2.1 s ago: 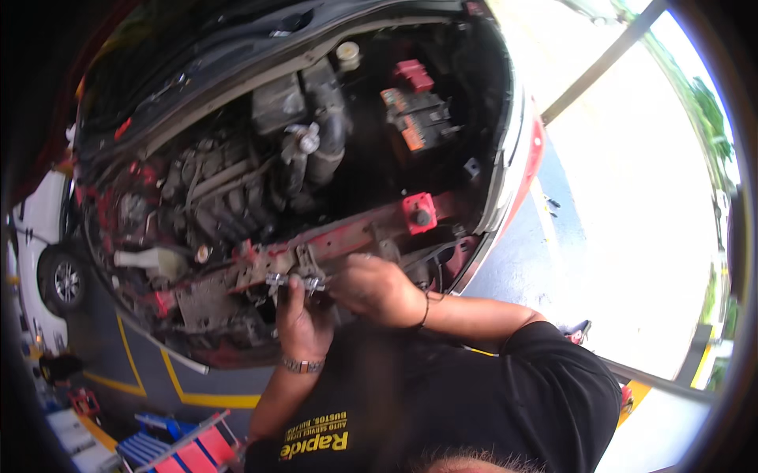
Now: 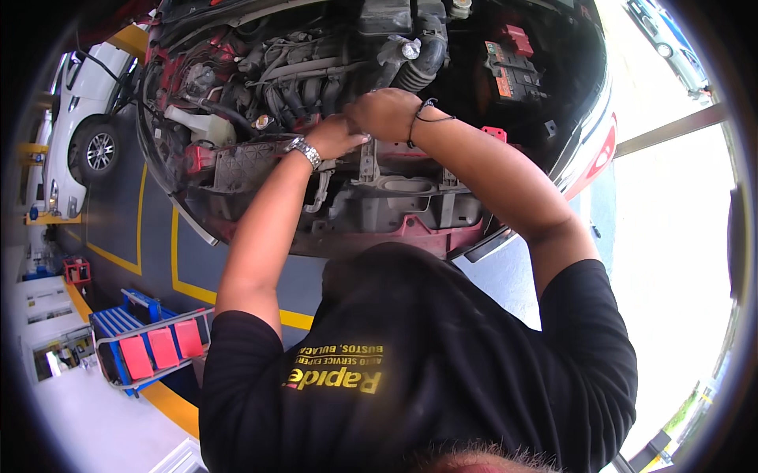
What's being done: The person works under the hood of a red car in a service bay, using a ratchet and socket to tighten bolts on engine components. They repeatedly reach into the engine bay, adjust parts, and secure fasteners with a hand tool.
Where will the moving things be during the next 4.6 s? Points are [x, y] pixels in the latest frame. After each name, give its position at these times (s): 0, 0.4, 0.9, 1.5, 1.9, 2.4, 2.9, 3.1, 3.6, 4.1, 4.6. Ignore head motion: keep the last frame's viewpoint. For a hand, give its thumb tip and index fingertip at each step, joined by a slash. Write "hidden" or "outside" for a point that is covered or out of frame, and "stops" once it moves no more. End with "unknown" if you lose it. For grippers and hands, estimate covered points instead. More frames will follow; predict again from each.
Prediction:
chrome socket with extension bar: hidden hidden [373, 117] [376, 119] [378, 120] [389, 112] [394, 115] [397, 114] [386, 120] stops
left hand: [366, 138]/[363, 127] [367, 138]/[373, 123] [380, 133]/[382, 123] [383, 137]/[387, 124] [385, 137]/[391, 123] [396, 137]/[399, 121] [403, 135]/[403, 123] [404, 134]/[409, 118] [398, 138]/[398, 123] [391, 140]/[393, 126] [387, 140]/[391, 128]
right hand: [367, 123]/[359, 115] [366, 120]/[367, 111] [370, 120]/[381, 112] [364, 122]/[388, 117] [369, 125]/[387, 118] [369, 119]/[388, 112] [384, 121]/[392, 108] [390, 117]/[402, 108] [372, 124]/[393, 114] [380, 121]/[392, 116] [367, 124]/[393, 121]

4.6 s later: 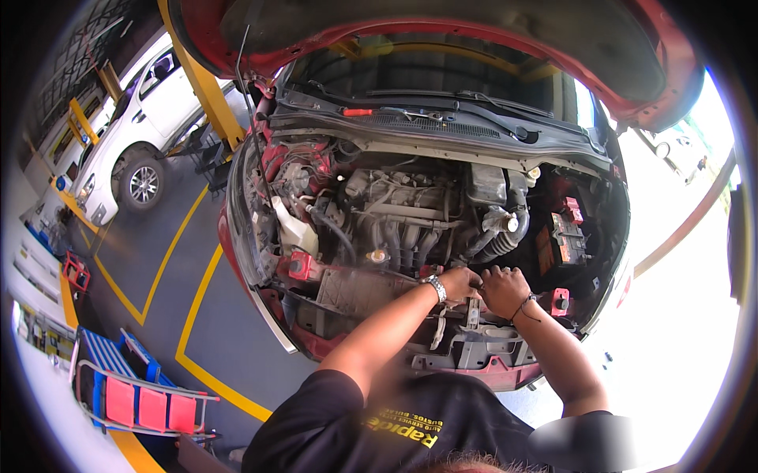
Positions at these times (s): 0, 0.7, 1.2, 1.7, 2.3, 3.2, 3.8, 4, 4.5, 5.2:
left hand: [476, 299]/[479, 289] [476, 300]/[479, 291] [479, 306]/[481, 294] [483, 301]/[483, 288] [482, 304]/[482, 289] [482, 302]/[485, 289] [492, 295]/[490, 280] [492, 292]/[486, 278] [492, 285]/[489, 272] [492, 295]/[489, 280]

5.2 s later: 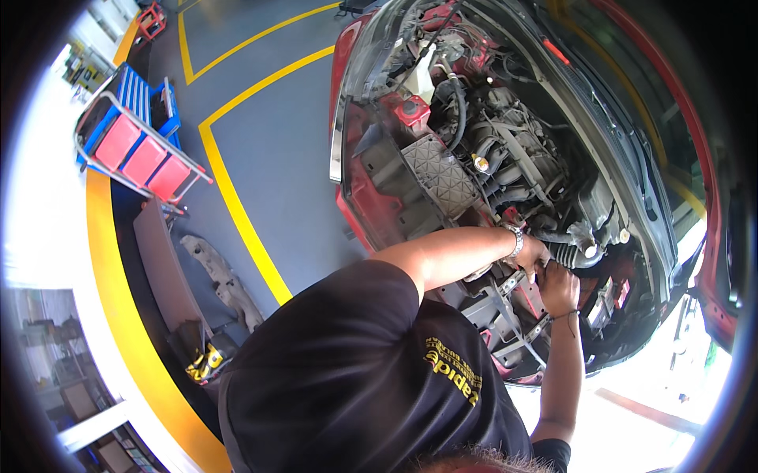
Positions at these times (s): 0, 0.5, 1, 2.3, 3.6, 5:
chrome socket with extension bar: hidden hidden [534, 260] hidden [554, 259] [526, 349]
left hand: [529, 284]/[535, 271] [524, 281]/[532, 268] [519, 270]/[525, 261] [542, 288]/[519, 277] [554, 262]/[558, 262] [526, 360]/[534, 362]
right hand: [540, 268]/[549, 271] [536, 265]/[546, 278] [535, 274]/[537, 276] [647, 225]/[649, 229] [576, 315]/[575, 306] [532, 364]/[533, 356]

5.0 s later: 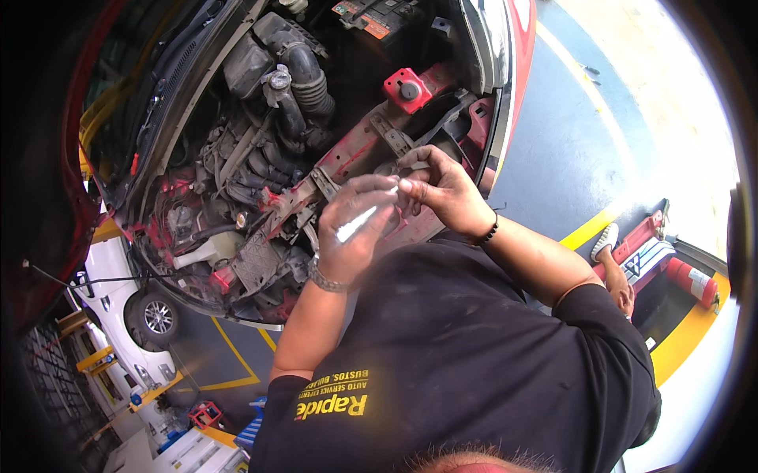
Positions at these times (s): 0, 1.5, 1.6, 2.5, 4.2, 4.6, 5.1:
chrome socket with extension bar: [359, 222] [377, 105] [379, 104] [375, 121] hidden hidden hidden
left hand: [387, 206]/[391, 191] [393, 112]/[382, 105] [396, 110]/[381, 101] [393, 120]/[380, 115] [377, 123]/[365, 113] [377, 130]/[369, 121] [369, 124]/[365, 116]
right hand: [405, 180]/[404, 166] [369, 112]/[370, 99] [378, 103]/[375, 92] [380, 122]/[380, 108] [360, 123]/[359, 116] [365, 125]/[370, 117] [353, 111]/[360, 106]

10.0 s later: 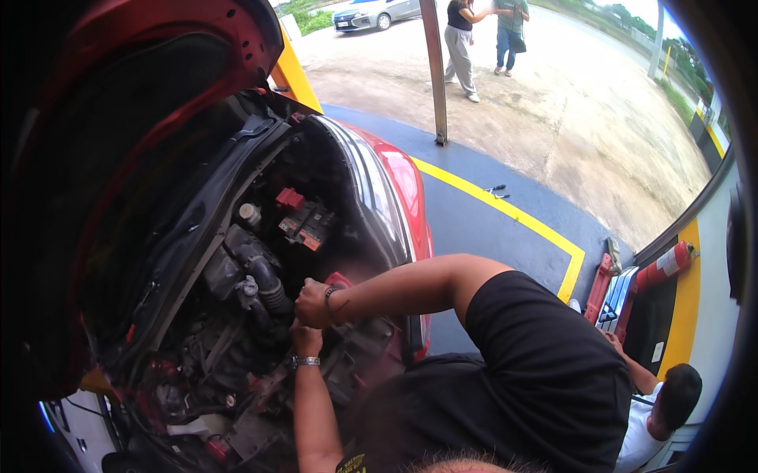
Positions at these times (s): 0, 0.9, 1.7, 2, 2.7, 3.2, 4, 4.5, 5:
left hand: [320, 319]/[313, 312] [322, 319]/[313, 312] [320, 322]/[312, 312] [326, 315]/[316, 305] [327, 320]/[315, 312] [293, 315]/[291, 306] [325, 319]/[318, 314] stops
right hand: [305, 311]/[307, 307] [308, 317]/[311, 313] [304, 318]/[308, 313] [313, 312]/[316, 307] [318, 313]/[310, 307] [318, 314]/[313, 309] [309, 314]/[311, 311] [312, 313]/[315, 309] [324, 318]/[326, 310]

